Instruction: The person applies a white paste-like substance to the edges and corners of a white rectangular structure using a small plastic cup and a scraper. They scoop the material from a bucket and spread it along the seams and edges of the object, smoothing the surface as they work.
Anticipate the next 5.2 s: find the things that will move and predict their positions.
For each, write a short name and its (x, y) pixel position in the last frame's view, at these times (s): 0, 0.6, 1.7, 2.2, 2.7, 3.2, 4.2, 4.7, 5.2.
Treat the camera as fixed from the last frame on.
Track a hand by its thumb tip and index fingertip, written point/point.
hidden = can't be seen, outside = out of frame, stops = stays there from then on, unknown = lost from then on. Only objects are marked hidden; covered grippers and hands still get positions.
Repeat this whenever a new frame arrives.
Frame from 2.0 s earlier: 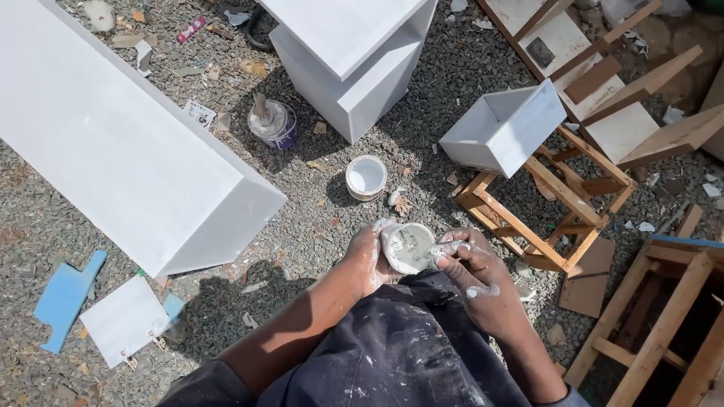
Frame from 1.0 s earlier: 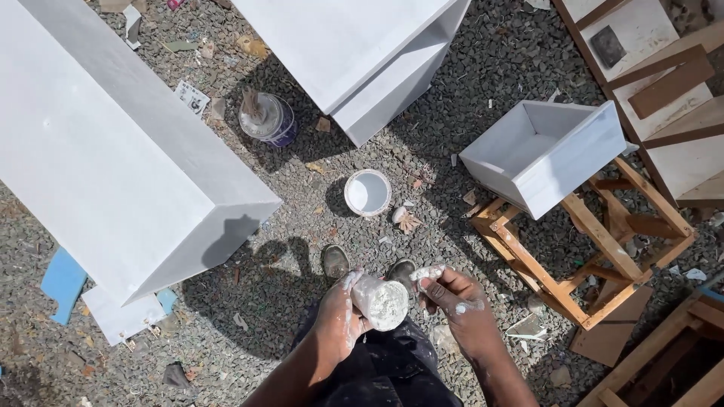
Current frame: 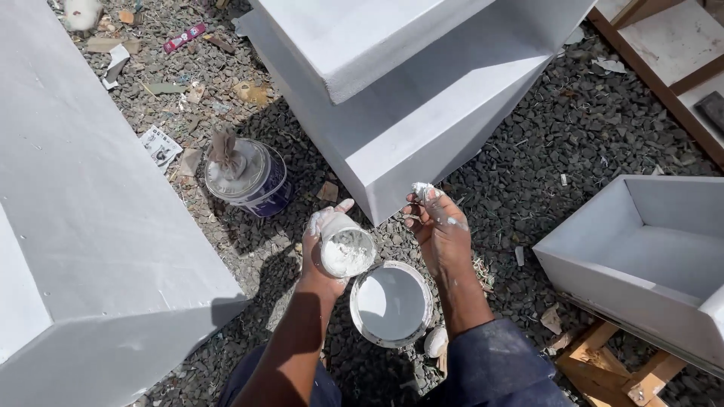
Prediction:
small plastic cup of white paste: (345, 248) (354, 243) (356, 237) (356, 238) (355, 238) (369, 232) (371, 231) (380, 233) (384, 234)
left hand: (318, 211)/(339, 209) (344, 197)/(361, 193) (339, 199)/(351, 190) (345, 199)/(349, 197) (348, 196)/(352, 200) (345, 188)/(365, 195) (347, 188)/(362, 197) (351, 194)/(362, 201) (359, 191)/(372, 199)
right hand: (428, 192)/(416, 192) (411, 186)/(417, 162) (415, 181)/(410, 181) (406, 183)/(409, 168) (406, 179)/(409, 174) (410, 167)/(411, 175) (399, 165)/(386, 168) (404, 177)/(408, 183) (416, 171)/(414, 177)

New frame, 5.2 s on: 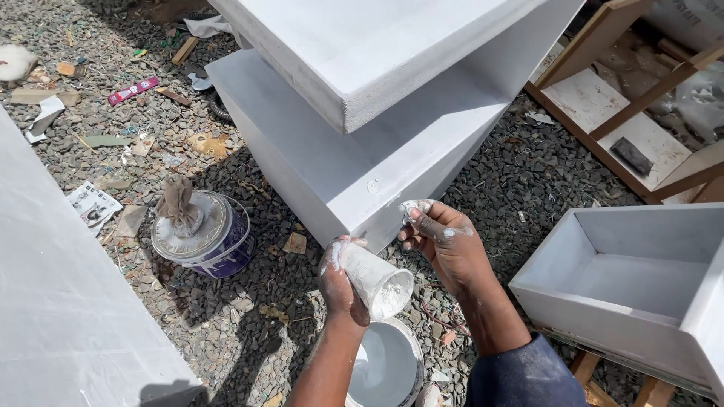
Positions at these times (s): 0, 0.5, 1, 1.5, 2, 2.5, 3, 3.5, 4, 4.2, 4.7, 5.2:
small plastic cup of white paste: (377, 282) (400, 290) (445, 169) (442, 172) (449, 174) (452, 177) (448, 175) (451, 176) (467, 170) (473, 178) (428, 300) (359, 327)
left hand: (345, 236)/(360, 244) (366, 248)/(375, 246) (467, 117)/(453, 118) (455, 118)/(458, 134) (459, 119)/(461, 134) (469, 119)/(460, 134) (457, 120)/(457, 134) (458, 121)/(454, 137) (465, 120)/(447, 141) (470, 130)/(450, 148) (401, 261)/(399, 261) (350, 284)/(337, 297)
right hand: (408, 209)/(405, 217) (449, 197)/(443, 193) (488, 172)/(478, 167) (492, 145)/(493, 132) (492, 152)/(486, 140) (488, 151)/(491, 125) (485, 149)/(481, 148) (512, 141)/(505, 145) (531, 184)/(523, 180) (564, 187)/(555, 182) (517, 197)/(513, 203) (436, 251)/(435, 252)

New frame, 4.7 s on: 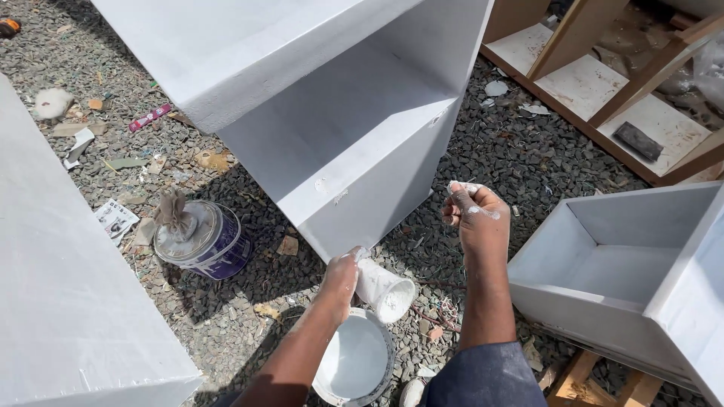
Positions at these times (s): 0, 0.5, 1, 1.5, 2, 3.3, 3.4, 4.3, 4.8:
small plastic cup of white paste: (384, 291) (326, 319) (328, 356) (390, 353) (443, 327) (396, 253) (408, 216) (396, 170) (395, 171)
open yellow paint bucket with white interior: (352, 357) (352, 357) (358, 351) (401, 326) (452, 300) stops
left hand: (353, 253)/(359, 255) (314, 279)/(308, 292) (321, 316)/(318, 325) (381, 310)/(375, 322) (412, 288)/(413, 302) (391, 203)/(397, 212) (407, 166)/(406, 181) (382, 129)/(395, 135) (379, 127)/(393, 135)
right hand: (451, 185)/(450, 191) (394, 244)/(393, 245) (356, 298)/(374, 318) (403, 264)/(442, 266) (470, 247)/(493, 259) (429, 215)/(428, 221) (438, 209)/(434, 212) (451, 93)/(445, 88) (443, 106)/(440, 100)

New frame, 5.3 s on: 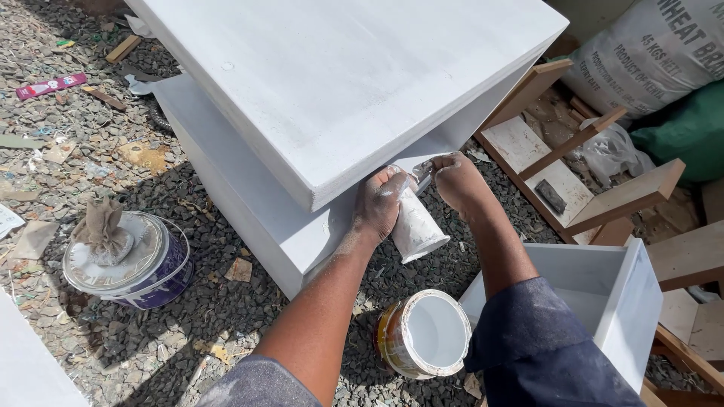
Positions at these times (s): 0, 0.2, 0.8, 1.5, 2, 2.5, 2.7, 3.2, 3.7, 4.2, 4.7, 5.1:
small plastic cup of white paste: (416, 226) (417, 226) (419, 227) (419, 238) (400, 334) (381, 321) (388, 324) (378, 311) (373, 306) (369, 297) (379, 304) (376, 307)
left hand: (413, 176)/(413, 188) (413, 176)/(415, 190) (416, 177)/(412, 192) (421, 193)/(412, 206) (376, 286)/(387, 289) (362, 278)/(370, 286) (367, 278)/(373, 290) (352, 267)/(360, 281) (358, 274)/(359, 287) (351, 259)/(363, 265) (358, 274)/(372, 279) (358, 286)/(367, 291)
right hand: (440, 178)/(429, 185) (458, 157)/(446, 152) (450, 168)/(445, 164) (443, 173)/(444, 175) (441, 172)/(431, 177) (430, 184)/(420, 174) (421, 192)/(411, 186) (385, 220)/(385, 207) (370, 265)/(370, 276) (402, 304)/(409, 314) (379, 331)/(376, 324) (378, 329)/(380, 328)

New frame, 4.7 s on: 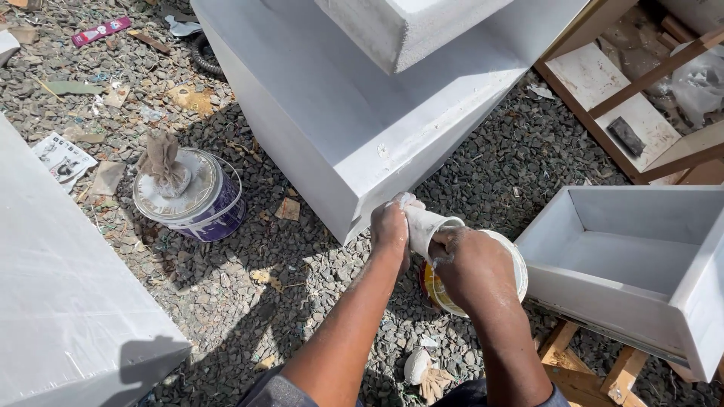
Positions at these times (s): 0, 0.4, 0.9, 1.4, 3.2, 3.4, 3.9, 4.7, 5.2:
small plastic cup of white paste: (431, 234) (428, 236) (420, 227) (415, 224) hidden (466, 204) (445, 210) (424, 220) (418, 228)
left hand: (409, 203)/(423, 209) (410, 213)/(419, 220) (397, 200)/(405, 206) (393, 201)/(394, 203) (396, 202)/(405, 200) (401, 201)/(408, 198) (409, 199)/(409, 197) (406, 196)/(410, 199) (397, 204)/(404, 209)
right hand: (434, 255)/(430, 249) (433, 253)/(434, 254) (419, 228)/(433, 226) (416, 222)/(424, 236) (386, 178)/(383, 175) (372, 188)/(373, 179) (342, 218)/(347, 220) (434, 233)/(442, 237) (419, 242)/(418, 246)

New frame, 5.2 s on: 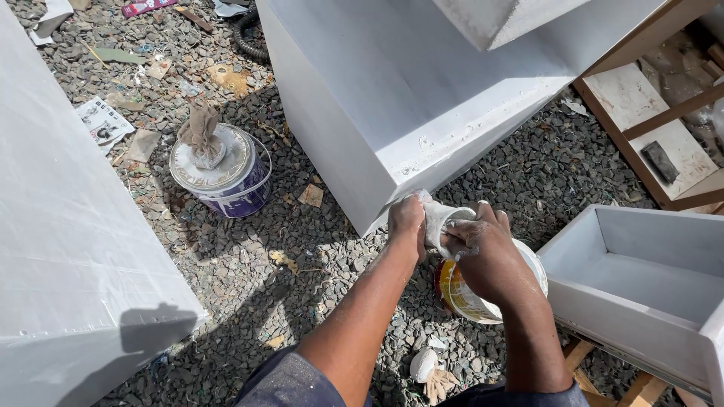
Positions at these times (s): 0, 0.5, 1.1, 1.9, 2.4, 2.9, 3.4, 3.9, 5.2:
small plastic cup of white paste: (447, 227) (449, 225) (440, 237) (401, 260) (369, 233) (362, 239) (361, 241) (366, 247) (393, 252)
left hand: (430, 200)/(435, 207) (415, 201)/(428, 202) (419, 185)/(417, 204) (393, 214)/(392, 229) (376, 184)/(361, 197) (372, 190)/(362, 199) (365, 188)/(356, 198) (367, 200)/(353, 212) (397, 224)/(386, 231)
right hand: (451, 238)/(448, 243) (471, 220)/(472, 231) (436, 175)/(440, 184) (432, 197)/(435, 201) (425, 211)/(421, 203) (407, 222)/(412, 197) (385, 234)/(393, 207) (412, 228)/(409, 232) (403, 264)/(399, 275)

